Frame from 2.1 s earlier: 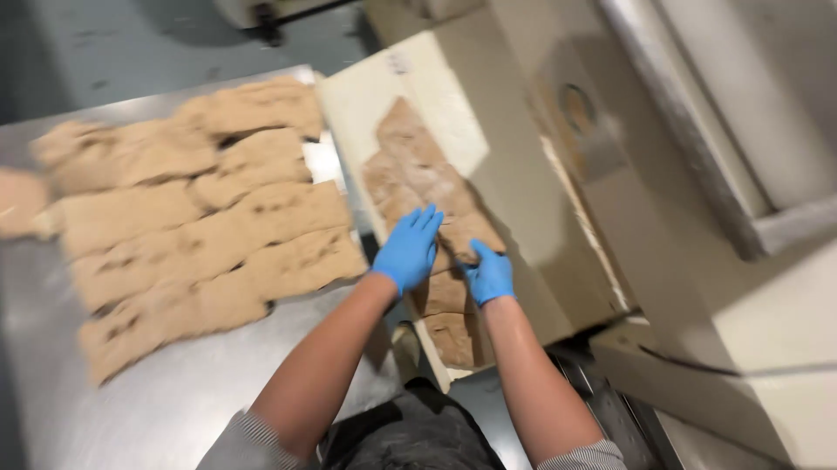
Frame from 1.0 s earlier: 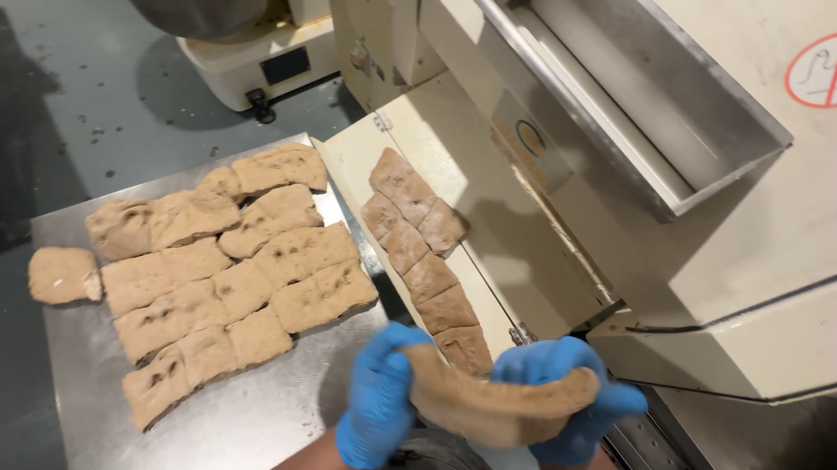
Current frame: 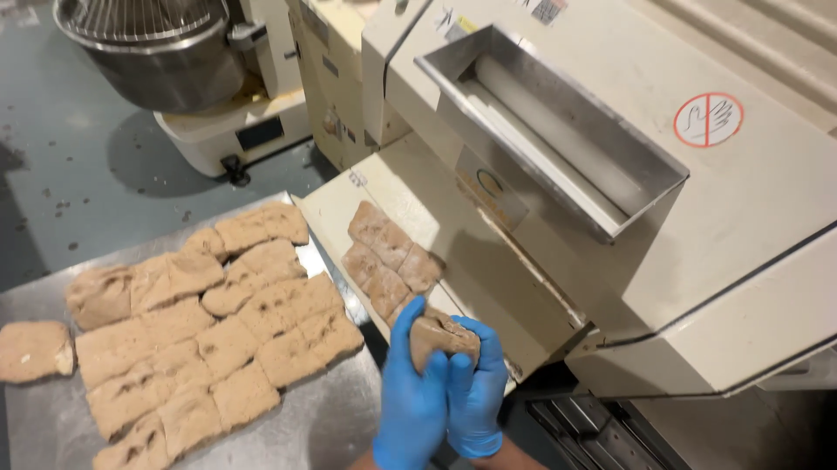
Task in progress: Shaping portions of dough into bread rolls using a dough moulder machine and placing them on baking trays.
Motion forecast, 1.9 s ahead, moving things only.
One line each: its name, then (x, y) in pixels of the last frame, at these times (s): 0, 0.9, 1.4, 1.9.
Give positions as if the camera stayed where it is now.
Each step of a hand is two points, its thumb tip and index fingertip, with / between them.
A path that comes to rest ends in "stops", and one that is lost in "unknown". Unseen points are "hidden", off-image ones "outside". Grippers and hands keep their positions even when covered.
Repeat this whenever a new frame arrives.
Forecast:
brown dough portion: (442, 342) (551, 171) (580, 170) hidden
brown dough portion: (420, 269) (420, 269) (420, 269) (404, 252)
right hand: (462, 348)/(465, 324) (585, 174)/(590, 138) (436, 260)/(433, 250) (396, 255)/(411, 251)

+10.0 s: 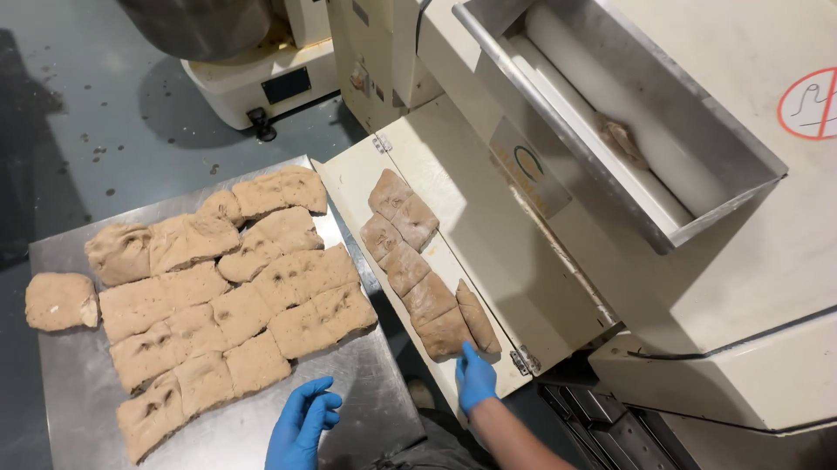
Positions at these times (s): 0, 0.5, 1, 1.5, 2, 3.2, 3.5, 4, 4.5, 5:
brown dough portion: (476, 316) (476, 316) (476, 316) (476, 316) (476, 316) (476, 316) (476, 316) (441, 306) (340, 389) (349, 375)
brown dough portion: (443, 334) (448, 336) (485, 361) (439, 394) (406, 438) (637, 93) (606, 133) hidden hidden hidden
left hand: (321, 400)/(327, 384) (425, 330)/(429, 312) (495, 389)/(494, 343) (351, 380)/(367, 362) (385, 418)/(402, 368) (324, 371)/(336, 340) (289, 412)/(302, 388) (272, 442)/(279, 419) (315, 410)/(288, 395) (316, 382)/(305, 370)
right hand: (465, 342)/(460, 345) (443, 336)/(451, 326) (492, 387)/(482, 361) (501, 380)/(499, 375) (386, 413)/(388, 386) (649, 133)/(658, 93) (535, 243)/(530, 236) (429, 333)/(447, 317) (363, 398)/(375, 379) (371, 369)/(371, 364)

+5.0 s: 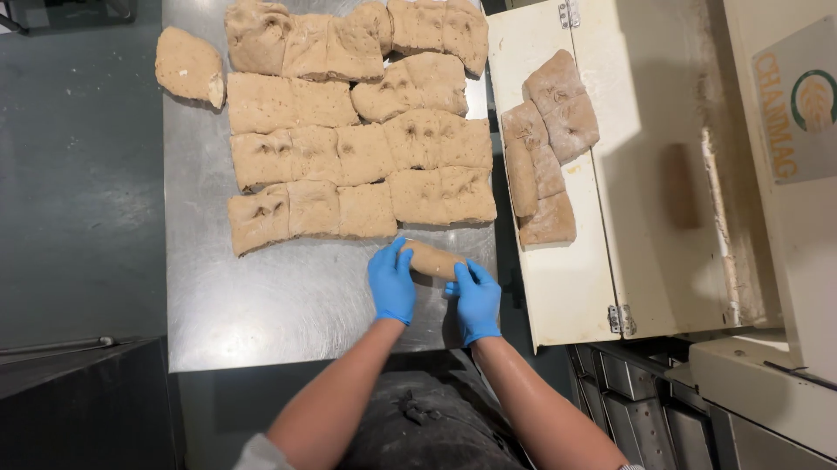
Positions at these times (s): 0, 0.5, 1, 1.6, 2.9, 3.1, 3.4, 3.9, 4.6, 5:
brown dough portion: (433, 261) (425, 228) (419, 291) (419, 309) (430, 292) (430, 316) outside outside outside outside
left hand: (405, 254)/(396, 239) (412, 246)/(412, 232) (415, 306)/(395, 267) (418, 343)/(395, 289) (405, 311)/(403, 256) (424, 309)/(428, 282) outside outside outside outside
right hand: (461, 265)/(459, 259) (435, 233)/(440, 218) (415, 306)/(447, 264) (427, 324)/(449, 274) (457, 300)/(484, 268) (546, 405)/(572, 385) outside outside outside outside

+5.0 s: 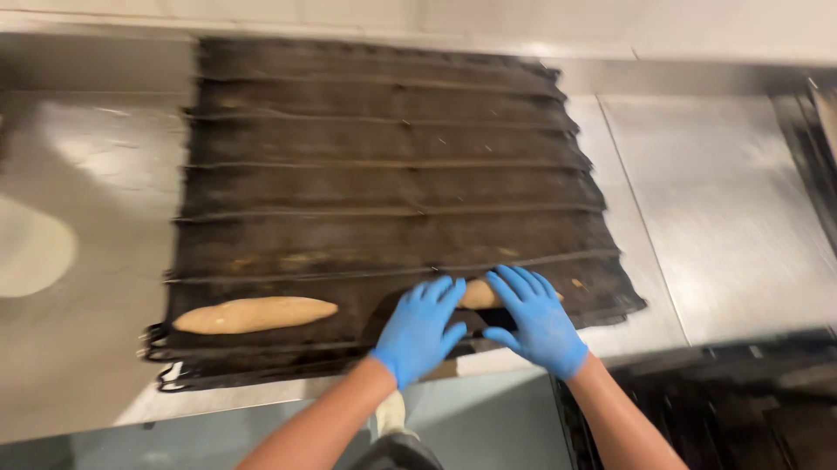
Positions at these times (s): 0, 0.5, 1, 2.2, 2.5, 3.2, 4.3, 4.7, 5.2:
brown dough portion: (481, 294) (498, 270) stops
left hand: (454, 326)/(455, 283) outside outside outside outside outside outside outside outside
right hand: (481, 333)/(486, 276) outside outside outside outside outside outside outside outside

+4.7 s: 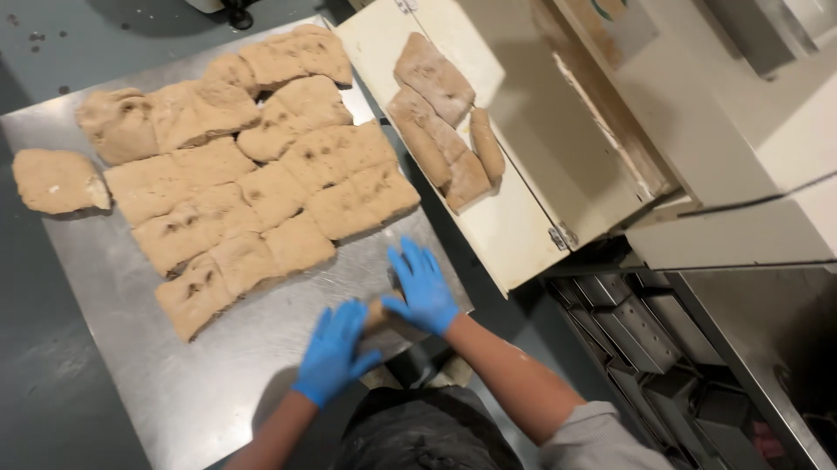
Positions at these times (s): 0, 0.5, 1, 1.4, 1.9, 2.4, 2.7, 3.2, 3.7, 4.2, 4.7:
brown dough portion: (487, 144) (487, 144) (487, 144) (487, 144) (487, 144) (487, 144) (487, 144) (492, 156) (409, 252) (393, 316) (383, 293)
brown dough portion: (377, 311) (520, 351) outside outside outside outside hidden hidden hidden hidden hidden
left hand: (381, 356)/(370, 307) (489, 321)/(487, 329) outside outside outside outside/(819, 468) outside (464, 424)/(440, 395) (391, 347)/(377, 329) (396, 329)/(382, 301) (366, 268)/(331, 251)
right hand: (389, 295)/(400, 249) (668, 414)/(692, 390) outside outside outside outside (767, 413)/(743, 391) (489, 185)/(500, 159) (430, 233)/(420, 221) (396, 333)/(390, 294) (368, 259)/(383, 210)

